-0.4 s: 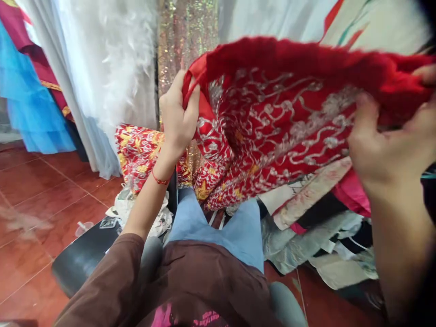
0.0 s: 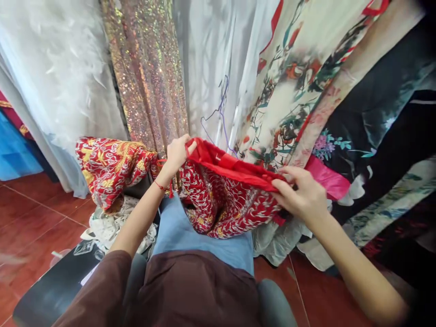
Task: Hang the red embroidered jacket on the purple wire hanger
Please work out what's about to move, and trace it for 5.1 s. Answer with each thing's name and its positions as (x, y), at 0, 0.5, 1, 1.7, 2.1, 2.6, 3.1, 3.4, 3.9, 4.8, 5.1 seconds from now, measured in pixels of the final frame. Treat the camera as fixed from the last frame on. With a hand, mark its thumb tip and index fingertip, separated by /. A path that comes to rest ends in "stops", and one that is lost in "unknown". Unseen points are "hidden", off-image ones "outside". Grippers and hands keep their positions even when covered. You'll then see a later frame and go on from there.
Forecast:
red embroidered garment with drawstring: (221, 193) (210, 192) (222, 192) (225, 179) (228, 159) (237, 164) (228, 166) (228, 172) (228, 171) (221, 168) (216, 170)
left hand: (196, 142)/(191, 145) (211, 148)/(216, 141) (216, 149)/(213, 152) (216, 150)/(211, 154) (216, 138)/(212, 143) (225, 148)/(222, 152) (209, 147)/(206, 140) (207, 156)/(204, 145) (204, 152)/(202, 152) (201, 153)/(199, 151) (191, 158)/(181, 146)
right hand: (270, 184)/(273, 183) (224, 204)/(226, 204) (244, 178)/(247, 179) (251, 159)/(249, 161) (252, 150)/(250, 149) (261, 149)/(259, 152) (260, 150)/(261, 152) (266, 155)/(267, 156) (271, 141)/(272, 148) (234, 127)/(238, 126) (232, 133)/(231, 136)

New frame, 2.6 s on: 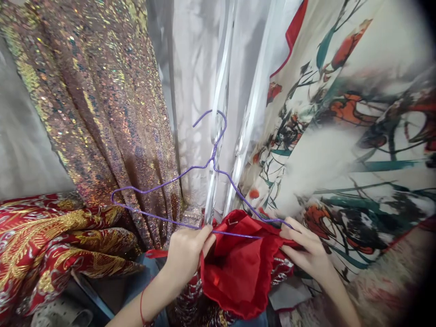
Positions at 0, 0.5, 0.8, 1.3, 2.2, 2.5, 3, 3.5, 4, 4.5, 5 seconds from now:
red embroidered garment with drawstring: (237, 271) (220, 266) (219, 278) (220, 271) (206, 271) (198, 275) (192, 276) (194, 265) (203, 266) (199, 256) (201, 262)
left hand: (215, 232)/(211, 230) (190, 218)/(186, 201) (187, 232)/(185, 208) (185, 214)/(185, 210) (179, 219)/(178, 211) (162, 230)/(149, 207) (140, 221)/(141, 223) (155, 182)/(153, 183) (158, 168)/(156, 171) (146, 162)/(137, 164) (157, 172)/(150, 181)
right hand: (280, 235)/(278, 240) (278, 230)/(279, 233) (288, 239)/(291, 244) (302, 228)/(300, 232) (231, 194)/(238, 188) (227, 201)/(227, 200) (225, 207)/(225, 207) (232, 206)/(232, 206) (231, 207)/(229, 199) (238, 208)/(234, 202) (241, 209)/(241, 197)

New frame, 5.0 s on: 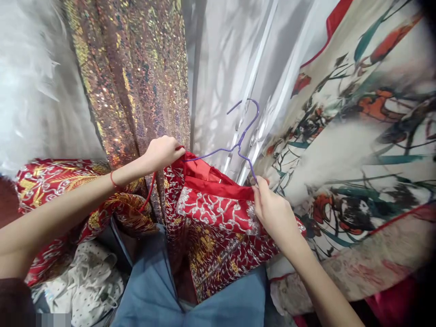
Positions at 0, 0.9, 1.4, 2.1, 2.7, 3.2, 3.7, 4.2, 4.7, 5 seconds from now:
red embroidered garment with drawstring: (215, 227) (212, 210) (203, 214) (195, 206) (201, 197) (199, 199) (198, 198) (202, 206) (204, 203) (201, 206)
left hand: (181, 150)/(174, 158) (197, 152)/(202, 154) (196, 164)/(199, 173) (196, 163)/(199, 174) (196, 165)/(201, 175) (196, 164)/(202, 174) (197, 166)/(201, 173) (196, 156)/(202, 167) (195, 160)/(204, 162) (196, 159)/(205, 160)
right hand: (255, 190)/(255, 180) (281, 199)/(277, 199) (201, 191)/(205, 184) (192, 203)/(196, 197) (193, 252)/(211, 264) (200, 226)/(202, 236) (189, 246)/(190, 252) (214, 219)/(209, 219) (205, 169)/(204, 167) (191, 179)/(188, 172)

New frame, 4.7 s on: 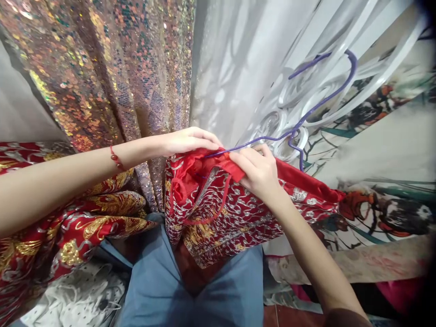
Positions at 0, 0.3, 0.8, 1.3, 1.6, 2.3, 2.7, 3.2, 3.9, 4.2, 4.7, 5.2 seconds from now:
red embroidered garment with drawstring: (232, 207) (228, 211) (223, 207) (224, 211) (222, 210) (216, 209) (231, 202) (232, 197) (235, 202) (238, 202) (238, 200) (240, 205)
purple wire hanger: (293, 132) (292, 133) (295, 130) (300, 133) (284, 137) (295, 133) stops
left hand: (217, 149)/(225, 152) (218, 148)/(227, 149) (213, 151)/(222, 152) (219, 152)/(214, 155) (217, 134)/(211, 151) (218, 130)/(213, 153) (219, 141)/(218, 149) (218, 141)/(218, 147) (234, 173)/(246, 146) (237, 161)/(240, 153) (230, 143)/(234, 142) (226, 149)/(233, 132)
right hand: (230, 162)/(224, 158) (209, 174)/(202, 164) (211, 155)/(207, 146) (228, 124)/(233, 139) (222, 73)/(221, 81) (225, 134)/(225, 135) (196, 205)/(198, 211) (195, 197)/(194, 199) (191, 202)/(191, 202) (189, 201)/(189, 203) (191, 205)/(191, 208) (193, 198)/(192, 201)

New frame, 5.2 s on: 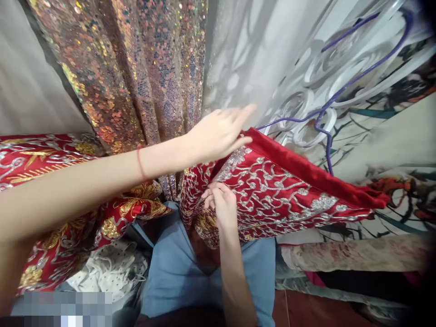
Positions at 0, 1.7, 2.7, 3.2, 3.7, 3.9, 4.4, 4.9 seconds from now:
red embroidered garment with drawstring: (259, 191) (262, 187) (259, 190) (265, 189) (249, 187) (249, 189) (252, 194) (262, 196)
left hand: (246, 134)/(252, 117) (207, 153)/(196, 138) (213, 181)/(215, 186) (209, 181)/(204, 184) (217, 127)/(209, 127) (215, 131)/(210, 135) (217, 112)/(212, 126) (224, 137)/(227, 123)
right hand: (210, 185)/(209, 188) (224, 158)/(218, 164) (228, 149)/(223, 150) (224, 151)/(220, 158) (349, 204)/(350, 191) (362, 189)/(372, 201) (374, 195)/(374, 194) (388, 169)/(388, 166)

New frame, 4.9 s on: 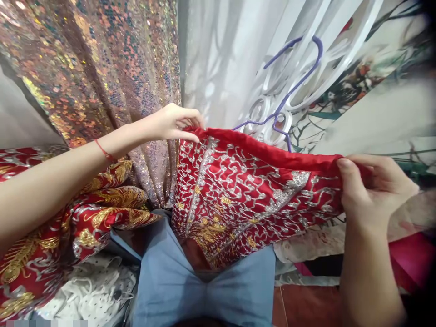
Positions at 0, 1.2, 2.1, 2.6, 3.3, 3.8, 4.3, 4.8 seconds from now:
red embroidered garment with drawstring: (238, 195) (232, 192) (226, 201) (223, 192) (226, 190) (225, 189) (226, 187) (230, 195)
left hand: (199, 142)/(202, 130) (182, 143)/(178, 143) (205, 128)/(206, 133) (202, 101)/(213, 108) (208, 119)/(216, 125) (212, 118)/(202, 137) (208, 141)/(207, 140) (210, 135)/(194, 148)
right hand: (336, 162)/(336, 160) (334, 160)/(336, 163) (202, 141)/(200, 137) (200, 123)/(195, 118) (218, 114)/(210, 110) (210, 125)/(209, 142) (208, 145)/(211, 151) (217, 148)/(209, 147)

